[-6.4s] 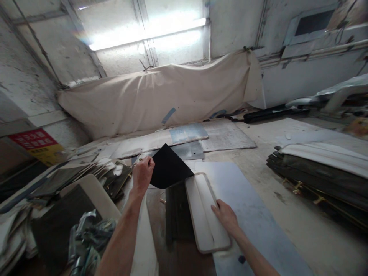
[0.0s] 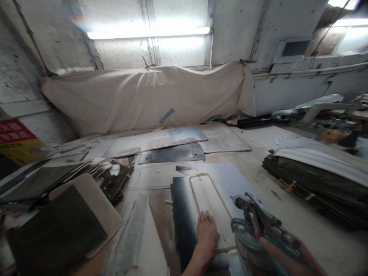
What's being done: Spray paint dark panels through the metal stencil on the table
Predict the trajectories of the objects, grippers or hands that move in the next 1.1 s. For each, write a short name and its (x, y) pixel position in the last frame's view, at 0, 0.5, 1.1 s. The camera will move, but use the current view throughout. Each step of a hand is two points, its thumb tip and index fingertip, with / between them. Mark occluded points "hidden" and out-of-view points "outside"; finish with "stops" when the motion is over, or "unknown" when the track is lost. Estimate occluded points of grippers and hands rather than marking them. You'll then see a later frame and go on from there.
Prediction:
metal spray gun with teal handle: (259, 234) (246, 229) (240, 226)
right hand: (262, 243)/(255, 232) (242, 230)/(238, 220) (233, 223)/(230, 218)

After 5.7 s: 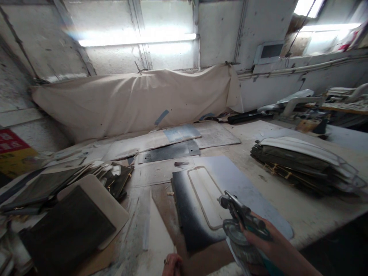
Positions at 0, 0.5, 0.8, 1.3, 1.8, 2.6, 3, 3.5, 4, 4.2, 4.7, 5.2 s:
metal spray gun with teal handle: (243, 230) (264, 233) (270, 242) (262, 254) (267, 259) (299, 274) outside outside outside outside outside outside
right hand: (242, 227)/(243, 231) (262, 230)/(259, 229) (268, 237)/(264, 234) (265, 256)/(266, 260) (266, 260)/(266, 263) outside/(294, 271) outside outside outside (285, 275)/outside outside outside

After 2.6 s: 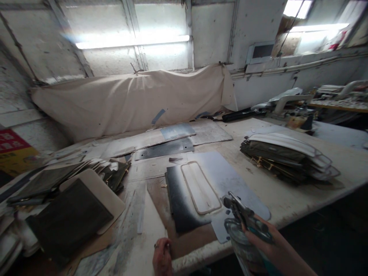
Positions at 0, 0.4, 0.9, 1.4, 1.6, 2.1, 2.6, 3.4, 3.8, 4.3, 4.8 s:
metal spray gun with teal handle: (244, 228) (238, 238) (251, 244) (248, 250) (235, 238) (247, 266) (234, 272) (254, 269) outside outside outside
left hand: (166, 245)/(170, 244) (167, 244)/(171, 245) (167, 245)/(171, 247) (164, 250)/(169, 248) (163, 252)/(168, 250) (163, 251)/(168, 251) (163, 253)/(168, 253) (164, 252)/(169, 252) (163, 254)/(168, 252) stops
right hand: (244, 232)/(242, 227) (239, 246)/(235, 240) (253, 248)/(247, 240) (247, 248)/(245, 247) (230, 225)/(232, 231) (247, 265)/(245, 261) (233, 273)/(232, 273) (253, 271)/(251, 264) outside outside/(236, 266) outside/(250, 273)

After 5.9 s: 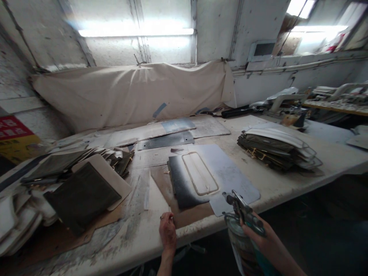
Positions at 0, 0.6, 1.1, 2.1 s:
metal spray gun with teal handle: (242, 224) (233, 235) (244, 228) (237, 232)
right hand: (241, 225)/(239, 222) (233, 239)/(229, 233) (243, 230)/(239, 222) (236, 232)/(235, 229)

